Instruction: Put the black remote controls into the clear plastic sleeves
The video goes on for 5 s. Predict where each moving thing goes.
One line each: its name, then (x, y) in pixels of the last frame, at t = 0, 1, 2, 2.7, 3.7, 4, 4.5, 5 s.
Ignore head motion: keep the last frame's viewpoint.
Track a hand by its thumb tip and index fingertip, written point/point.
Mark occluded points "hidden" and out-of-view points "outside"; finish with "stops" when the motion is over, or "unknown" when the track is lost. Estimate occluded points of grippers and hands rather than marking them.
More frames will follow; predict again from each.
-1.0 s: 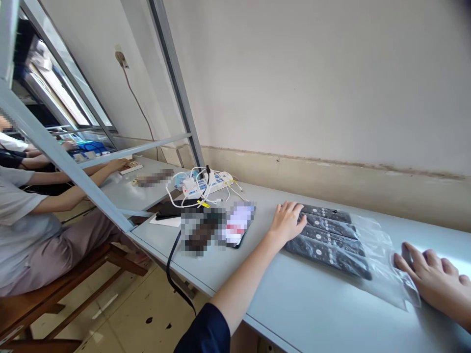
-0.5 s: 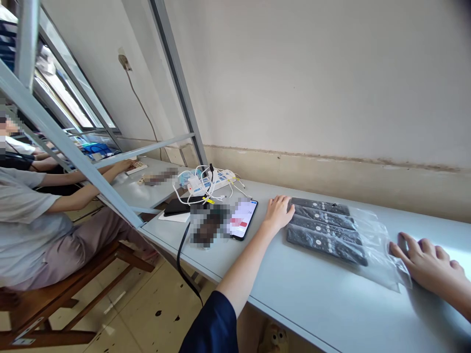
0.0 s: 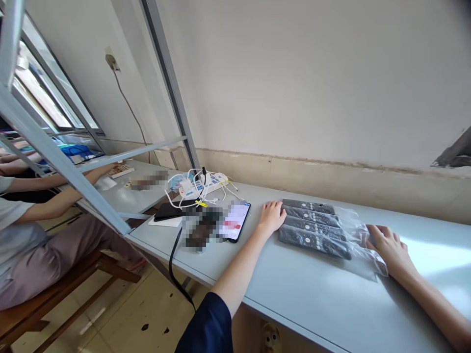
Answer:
black remote control: (314, 242) (315, 244) hidden (352, 239) (317, 228) (297, 219) (290, 221) (300, 228)
clear plastic sleeve: (330, 250) (331, 252) hidden (366, 279) (328, 229) (312, 217) (310, 222) (317, 227)
black remote control: (313, 227) (309, 226) hidden (386, 248) stops
clear plastic sleeve: (329, 232) (330, 232) hidden (416, 271) stops
black remote in clear sleeve: (318, 218) (328, 217) hidden (410, 257) stops
black remote in clear sleeve: (315, 207) (322, 207) hidden (426, 252) stops
left hand: (282, 210)/(283, 207) (277, 199)/(279, 199) (291, 208)/(296, 208) (306, 226)/(315, 228) (315, 237)/(313, 222) (298, 228)/(301, 216) (290, 226)/(298, 219) (317, 234)/(314, 223)
right hand: (365, 234)/(359, 230) (300, 250)/(286, 208) unknown

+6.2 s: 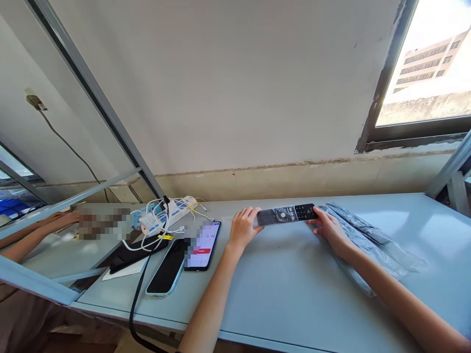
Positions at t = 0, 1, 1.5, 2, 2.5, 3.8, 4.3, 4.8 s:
black remote control: (287, 214) (272, 220) (264, 223) stops
clear plastic sleeve: (271, 217) (316, 250) (313, 253) (302, 252) (296, 215) (302, 240) stops
left hand: (260, 225)/(261, 213) (294, 247)/(291, 237) (294, 252)/(287, 241) (277, 238)/(281, 236) (277, 229)/(278, 213) (281, 233)/(278, 219) (275, 228)/(271, 213) (262, 222)/(260, 220)

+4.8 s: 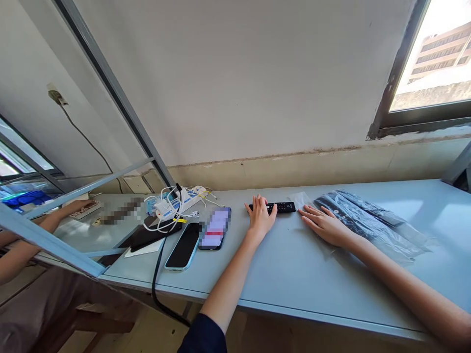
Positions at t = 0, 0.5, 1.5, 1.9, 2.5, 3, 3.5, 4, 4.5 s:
clear plastic sleeve: (316, 224) (321, 232) stops
left hand: (272, 206)/(270, 206) (275, 208)/(276, 206) (245, 197)/(241, 191) (285, 216)/(286, 208) (281, 206)/(286, 206) (212, 252)/(208, 242) (193, 260)/(187, 246) (156, 277)/(157, 266) (168, 276)/(167, 263)
right hand: (300, 220)/(294, 213) (318, 208)/(310, 207) (325, 211)/(328, 200) stops

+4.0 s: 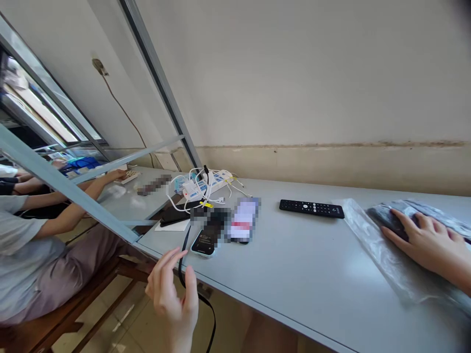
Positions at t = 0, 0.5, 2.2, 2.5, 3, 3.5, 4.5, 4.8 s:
black remote control: (403, 228) (403, 228) (403, 228) (403, 228) (406, 230) (402, 213) (335, 214) (325, 213)
clear plastic sleeve: (423, 243) (423, 243) (423, 243) (423, 243) (430, 246) (424, 221) (366, 216) (353, 215)
left hand: (186, 265)/(187, 253) (197, 263)/(195, 249) (198, 315)/(204, 336) (203, 321)/(209, 327) (348, 343)/outside (387, 236)/(420, 229) (332, 222)/(325, 207) (339, 225)/(321, 209)

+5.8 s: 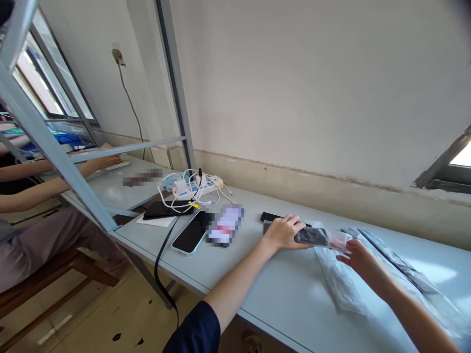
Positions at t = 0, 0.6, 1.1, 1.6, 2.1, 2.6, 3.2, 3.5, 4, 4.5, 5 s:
black remote control: (298, 234) (301, 238) (306, 227) (301, 230) (296, 232) (290, 235) (289, 235) (284, 233) stops
clear plastic sleeve: (313, 236) (313, 240) (300, 226) (289, 197) (293, 211) (292, 199) (306, 211) (334, 265) (336, 261) (332, 239) (336, 247)
left hand: (312, 248)/(302, 230) (315, 251)/(305, 233) (291, 232)/(294, 221) (269, 202)/(275, 207) (273, 209)/(274, 210) (268, 205)/(271, 205) (280, 209)/(282, 213) (306, 239)/(302, 231) (306, 230)/(305, 211) (318, 233)/(315, 235) (321, 234)/(318, 239)
right hand: (342, 236)/(340, 248) (326, 243)/(335, 253) (339, 236)/(340, 241) unknown

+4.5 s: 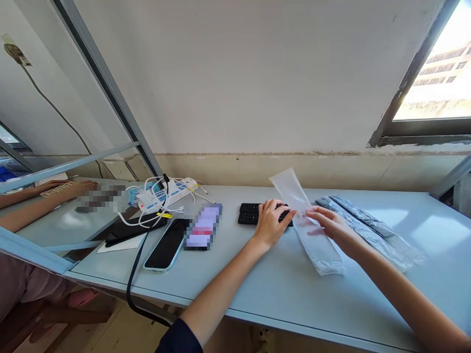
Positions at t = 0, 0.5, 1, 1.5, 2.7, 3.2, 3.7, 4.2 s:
clear plastic sleeve: (303, 214) (306, 222) (317, 232) (315, 241) (319, 250) stops
left hand: (293, 211)/(291, 214) (294, 211)/(293, 216) (304, 228)/(303, 229) (305, 233)/(300, 234) (311, 251)/(297, 250) (313, 247)/(302, 245) (314, 250)/(305, 247) (314, 258)/(303, 252)
right hand: (304, 212)/(303, 214) (302, 214)/(304, 220) (308, 208)/(312, 203) (302, 225)/(302, 220) (304, 235)/(300, 224) (308, 218)/(299, 212) stops

